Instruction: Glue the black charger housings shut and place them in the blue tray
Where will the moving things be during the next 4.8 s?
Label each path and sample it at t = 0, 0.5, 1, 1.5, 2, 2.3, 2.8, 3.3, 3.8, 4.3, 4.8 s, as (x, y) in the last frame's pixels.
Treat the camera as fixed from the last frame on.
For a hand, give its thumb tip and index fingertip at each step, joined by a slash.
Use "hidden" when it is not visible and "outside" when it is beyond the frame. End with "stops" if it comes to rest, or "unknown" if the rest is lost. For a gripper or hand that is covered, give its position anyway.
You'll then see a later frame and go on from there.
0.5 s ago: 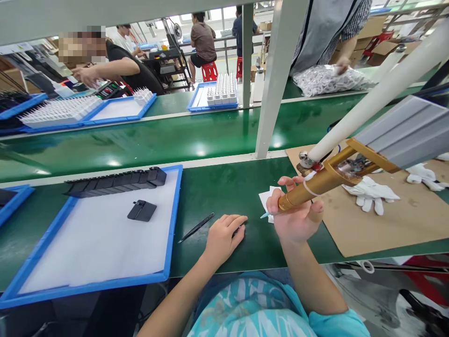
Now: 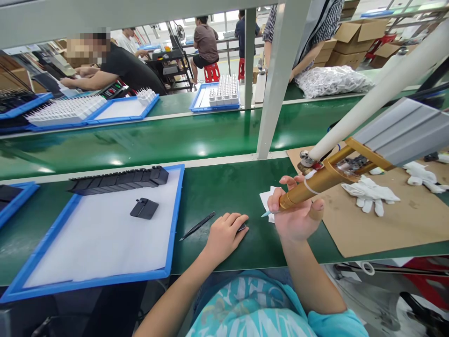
gold glue dispenser with blue nozzle: (331, 176) (319, 182) (309, 187) (320, 168) (321, 151) (320, 153) (321, 148) (320, 149) (291, 136) stops
black charger housing: (241, 227) (216, 226) (209, 230) (224, 221) (224, 223) (224, 223) (224, 223) (224, 223) (224, 223) (243, 231) (242, 234)
black charger housing: (144, 209) (144, 209) (144, 209) (144, 209) (145, 207) (159, 183) (163, 178) (167, 174) stops
left hand: (245, 226)/(247, 218) (208, 209)/(219, 206) (197, 214)/(209, 208) (229, 220)/(229, 203) (159, 211)/(144, 195) (160, 191)/(153, 175) (168, 171)/(164, 159) (170, 179)/(172, 168) (206, 230)/(216, 197) (242, 246)/(236, 230) (241, 242)/(243, 228)
right hand: (321, 197)/(294, 182) (320, 199)/(296, 181) (322, 199)/(296, 181) (290, 189)/(309, 174) (286, 185)/(313, 158) (286, 185)/(311, 159) (288, 182)/(314, 158) (289, 182)/(315, 159) (292, 182)/(317, 159) (247, 248)/(241, 231) (249, 246)/(240, 234)

